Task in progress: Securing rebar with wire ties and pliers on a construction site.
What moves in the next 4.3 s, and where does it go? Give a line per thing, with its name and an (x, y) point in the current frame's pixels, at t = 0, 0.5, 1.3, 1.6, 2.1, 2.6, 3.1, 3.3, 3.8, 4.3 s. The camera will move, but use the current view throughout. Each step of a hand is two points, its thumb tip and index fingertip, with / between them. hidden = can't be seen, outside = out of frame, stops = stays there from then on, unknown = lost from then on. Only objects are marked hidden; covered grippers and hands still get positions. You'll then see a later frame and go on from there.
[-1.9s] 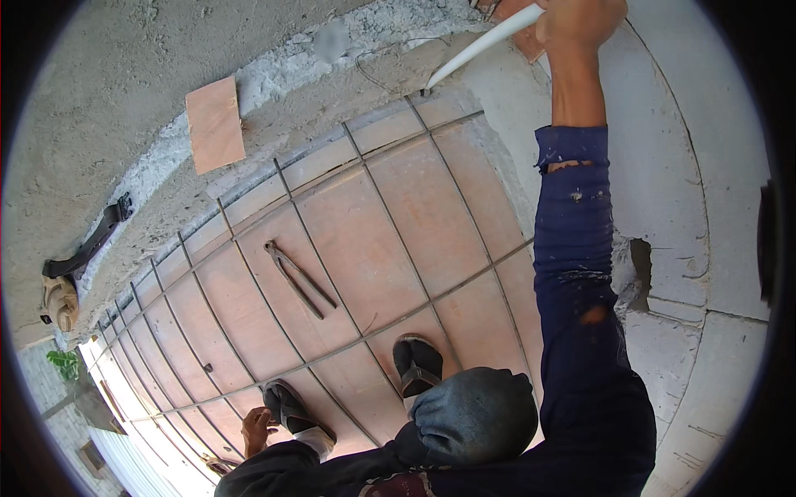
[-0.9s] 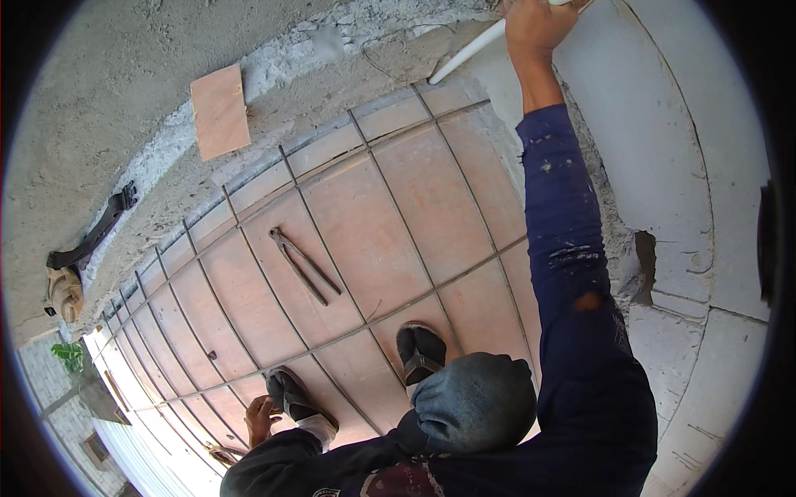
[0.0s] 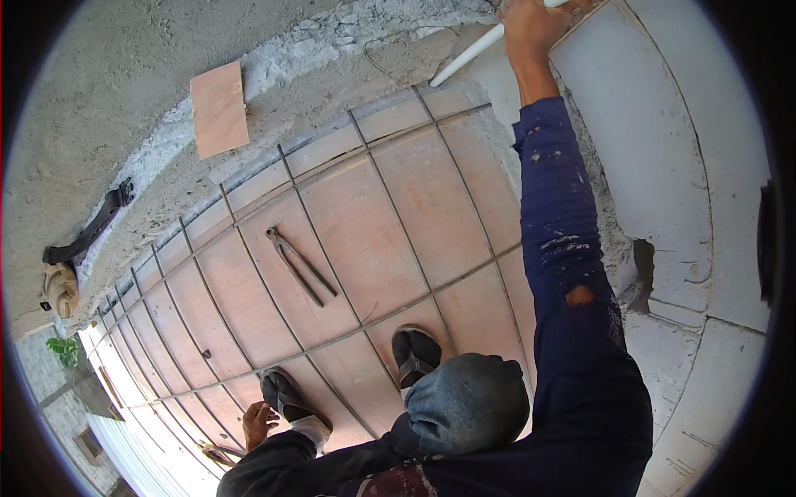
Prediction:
white plastic pipe: (495, 34) (483, 47) (569, 23) (556, 1) outside outside (544, 3) (526, 9) (518, 17) (519, 25)
left hand: (265, 402)/(269, 403) (264, 411)/(267, 412) (188, 325)/(182, 310) (279, 95)/(283, 47) (303, 86)/(307, 43) stops

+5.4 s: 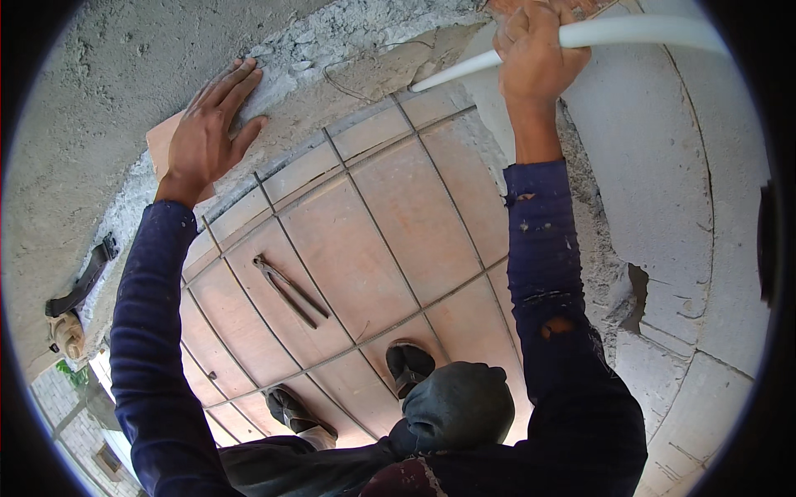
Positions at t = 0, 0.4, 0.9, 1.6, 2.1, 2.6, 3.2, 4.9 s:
white plastic pipe: (541, 43) (577, 88) (556, 74) (600, 77) (550, 77) (534, 51) (554, 270) hidden
long-handled metal pliers: (289, 288) (289, 288) (289, 288) (289, 288) (289, 288) (289, 288) (289, 288) (303, 256)
left hand: (260, 111)/(259, 65) (262, 114)/(261, 67) (262, 112)/(260, 68) (266, 113)/(263, 67) (266, 112)/(264, 68) (259, 118)/(259, 71) (303, 191)/(297, 160) (302, 390)/(306, 387)
right hand: outside/(553, 30) (598, 38)/(596, 77) (580, 32)/(582, 75) (610, 27)/(599, 41) (563, 26)/(566, 56) (550, 17)/(554, 47) (535, 254)/(540, 235) (317, 234)/(323, 234)

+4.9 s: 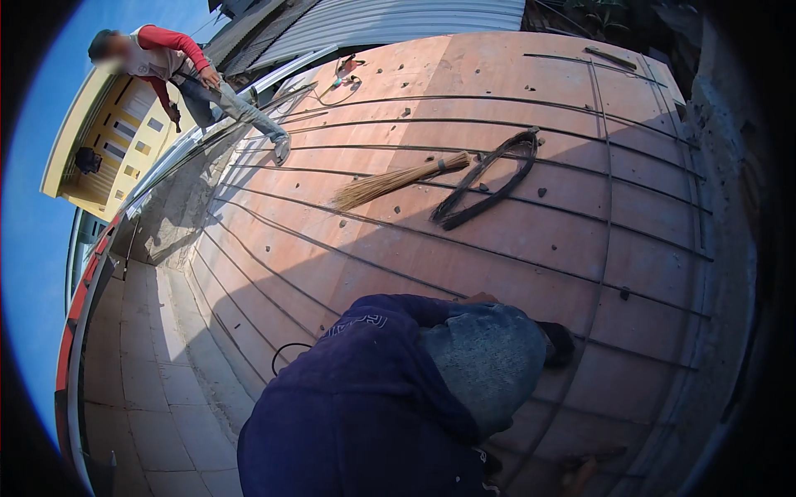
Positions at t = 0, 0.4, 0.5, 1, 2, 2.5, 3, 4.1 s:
long-handled metal pliers: (593, 458) (595, 466) (597, 459) (556, 473) (547, 484) stops
short piece of tie wire: (527, 465) (527, 465) (527, 465) (527, 465) (538, 454) (583, 431) (573, 400) (597, 402)
left hand: (534, 339)/(529, 336) (497, 321)/(496, 315) (490, 324)/(490, 316) (572, 324)/(574, 318) (551, 397)/(554, 400) (582, 410)/(587, 417) (562, 383)/(566, 385) (636, 194)/(646, 177)
right hand: (588, 455)/(582, 452) (583, 461)/(582, 457) (576, 461)/(579, 456) (530, 477)/(540, 477) (521, 464)/(521, 465) (567, 440)/(564, 442) (566, 402)/(563, 401) (594, 408)/(589, 411)

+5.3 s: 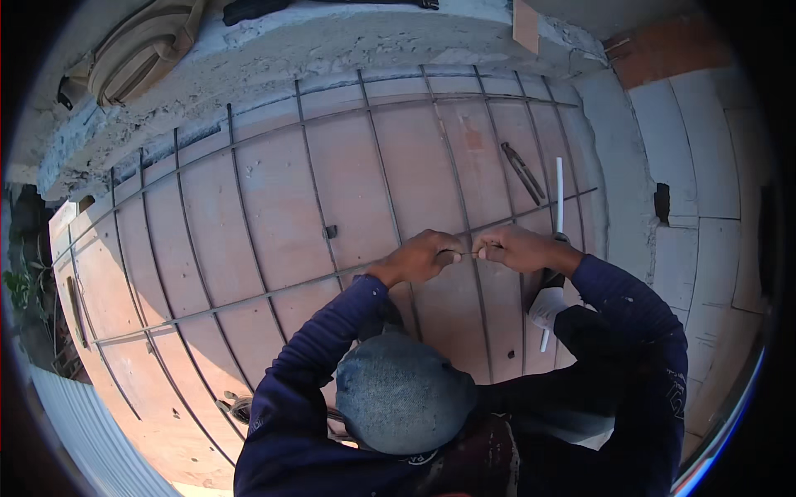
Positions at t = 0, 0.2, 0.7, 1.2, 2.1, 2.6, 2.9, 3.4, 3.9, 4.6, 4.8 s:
short piece of tie wire: (466, 253) (478, 229) (417, 146) (386, 121) (373, 118) (376, 117) (378, 114) (371, 109) (386, 99) (389, 93) (382, 97)
left hand: (461, 257)/(464, 254) (465, 229)/(470, 224) (351, 154)/(354, 142) (358, 109)/(357, 111) (363, 112)/(360, 104) (366, 109)/(367, 99) (371, 109)/(373, 101) (377, 116)/(377, 102) (385, 108)/(382, 98) (386, 104)/(386, 97) (377, 106)/(380, 99)
right hand: (485, 252)/(485, 254) (496, 229)/(494, 229) (428, 157)/(425, 161) (397, 130)/(395, 132) (382, 122)/(380, 125) (384, 122)/(383, 126) (386, 112)/(382, 116) (374, 119)/(381, 121) (394, 99)/(391, 92) (409, 103)/(402, 98) (397, 106)/(397, 102)

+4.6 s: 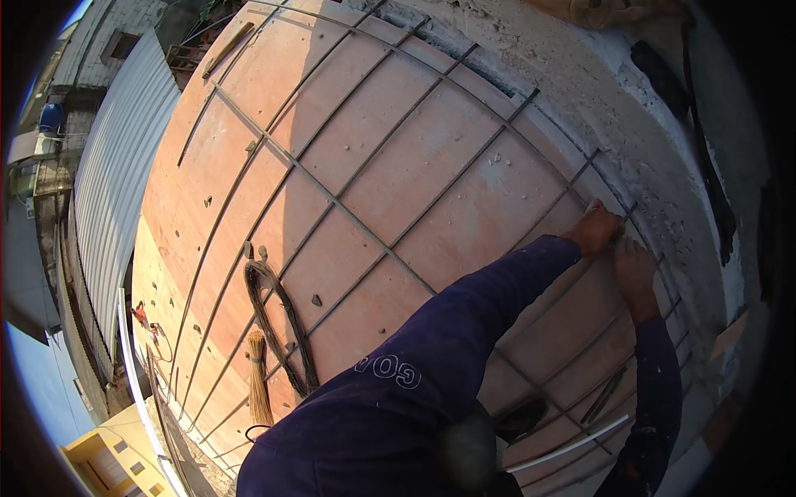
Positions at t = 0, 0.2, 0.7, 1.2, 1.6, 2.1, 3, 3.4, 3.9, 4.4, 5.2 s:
long-handled metal pliers: (604, 395) (604, 395) (604, 395) (608, 389) (651, 342) (629, 270) (636, 253) (636, 253) (639, 265) (634, 269) (631, 266)
short piece of tie wire: (621, 232) (615, 230) (601, 228) (602, 235) (607, 238) stops
left hand: (611, 238)/(617, 233) (606, 231)/(613, 230) (596, 227)/(608, 219) (601, 234)/(610, 225) (604, 236)/(614, 227) (604, 240)/(614, 225) (602, 237)/(611, 229) stops
right hand: (621, 257)/(622, 247) (614, 248)/(617, 244) (630, 311)/(627, 324) (593, 405)/(608, 399) (651, 375)/(654, 366) (637, 297)/(625, 288) (653, 273)/(655, 267) (658, 270)/(657, 263) (637, 300)/(648, 280) (631, 262)/(639, 281) (637, 279)/(645, 282)

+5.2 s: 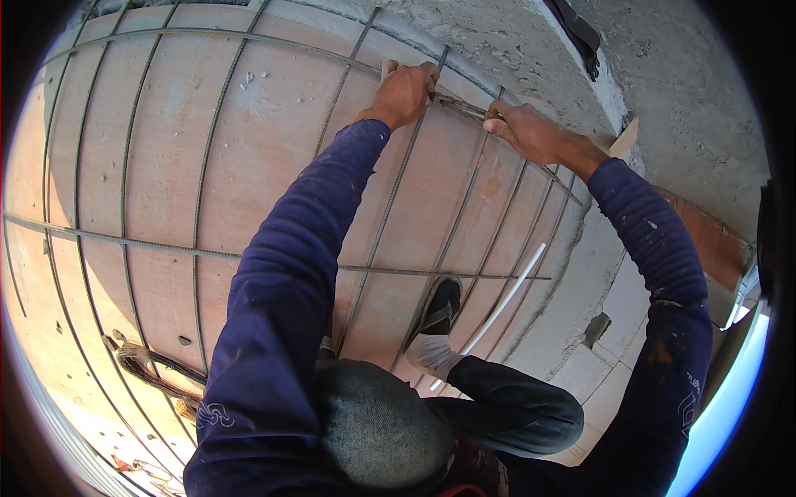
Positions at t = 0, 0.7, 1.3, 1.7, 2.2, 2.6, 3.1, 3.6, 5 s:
long-handled metal pliers: (473, 112) (482, 123) (483, 97) (483, 93) (477, 99) (481, 97) (481, 111) (483, 116) (410, 187)
left hand: (419, 94)/(433, 80) (421, 94)/(434, 78) (422, 92)/(438, 84) (427, 94)/(438, 87) (426, 96)/(440, 88) (428, 94)/(441, 86) (427, 95)/(440, 86) (424, 92)/(441, 81) (198, 324)/(186, 322)
right hand: (487, 122)/(497, 121) (478, 106)/(489, 133) (509, 114)/(491, 87) (513, 108)/(493, 79) (509, 111)/(500, 89) (515, 102)/(513, 87) (484, 133)/(517, 141) (480, 138)/(516, 141) (420, 180)/(431, 167)

